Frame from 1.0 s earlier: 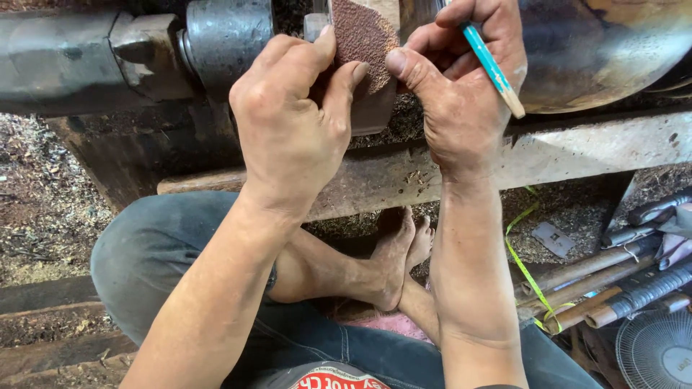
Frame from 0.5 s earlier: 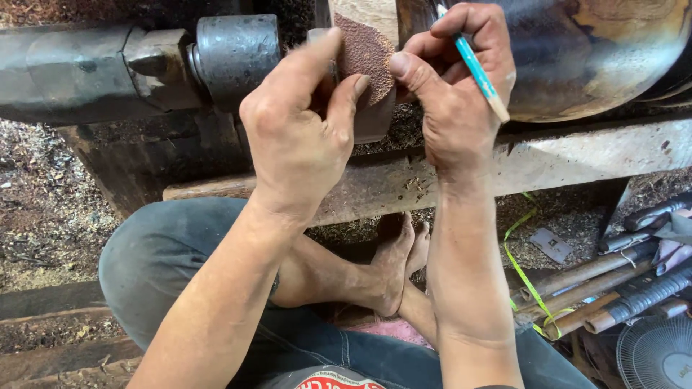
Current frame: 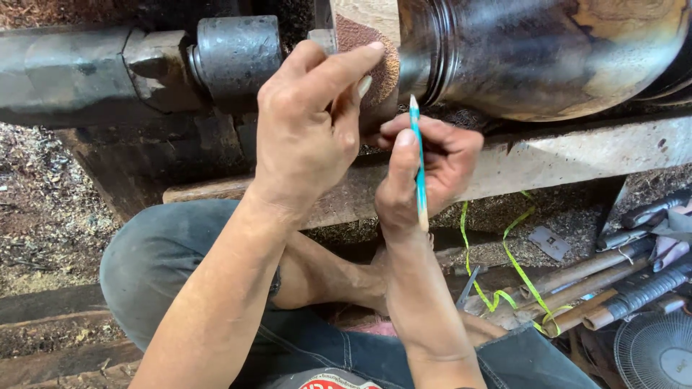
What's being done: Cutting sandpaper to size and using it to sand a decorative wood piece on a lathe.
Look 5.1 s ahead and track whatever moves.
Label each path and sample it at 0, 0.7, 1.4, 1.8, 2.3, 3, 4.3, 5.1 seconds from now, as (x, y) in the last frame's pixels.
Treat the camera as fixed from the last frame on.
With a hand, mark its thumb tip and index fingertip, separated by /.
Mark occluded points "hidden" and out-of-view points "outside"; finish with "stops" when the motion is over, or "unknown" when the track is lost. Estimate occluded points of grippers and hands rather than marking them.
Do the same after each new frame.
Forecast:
reddish-brown sandpaper piece: (372, 59) (374, 64) (371, 65) (374, 66) (369, 70) (364, 70) (375, 81) (375, 86)
turquoise pencil: (418, 162) (410, 158) (392, 176) (398, 177) (426, 157) (439, 54) (458, 78) (462, 85)
left hand: (356, 77)/(371, 45) (358, 82)/(375, 53) (357, 82)/(371, 58) (356, 84)/(372, 60) (353, 94)/(372, 59) (359, 109)/(376, 76) stops
right hand: (409, 129)/(425, 127) (400, 123)/(414, 135) (383, 134)/(397, 149) (391, 132)/(401, 149) (410, 119)/(422, 129) (396, 31)/(409, 48) (418, 64)/(440, 85) (418, 72)/(438, 91)

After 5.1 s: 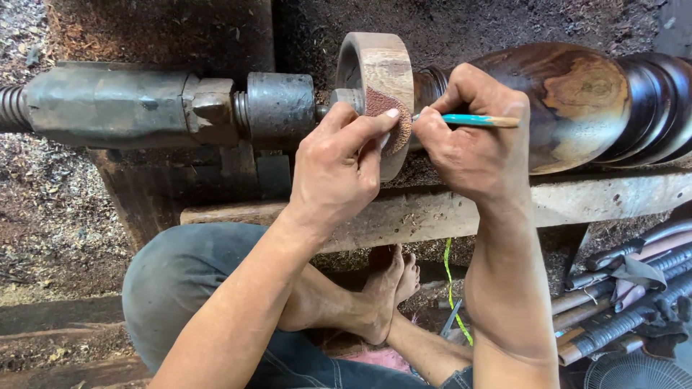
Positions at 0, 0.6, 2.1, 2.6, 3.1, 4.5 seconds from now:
reddish-brown sandpaper piece: (389, 118) (376, 109) (347, 47) (398, 90) (411, 94) (403, 97)
turquoise pencil: (467, 120) (425, 66) (405, 47) (479, 151) (472, 158) (472, 150)
dark turned wooden vase with pale rim: (541, 108) (541, 108) (552, 90) (539, 111) stops
left hand: (377, 138)/(394, 112) (377, 140)/(388, 122) (310, 42)/(297, 15) (394, 104)/(374, 83) (394, 85)/(381, 74) (385, 96)/(374, 91)
right hand: (428, 107)/(445, 124) (405, 66)/(416, 81) (391, 22)/(363, 3) (414, 120)/(420, 109) (418, 116)/(429, 116) (410, 115)/(419, 120)

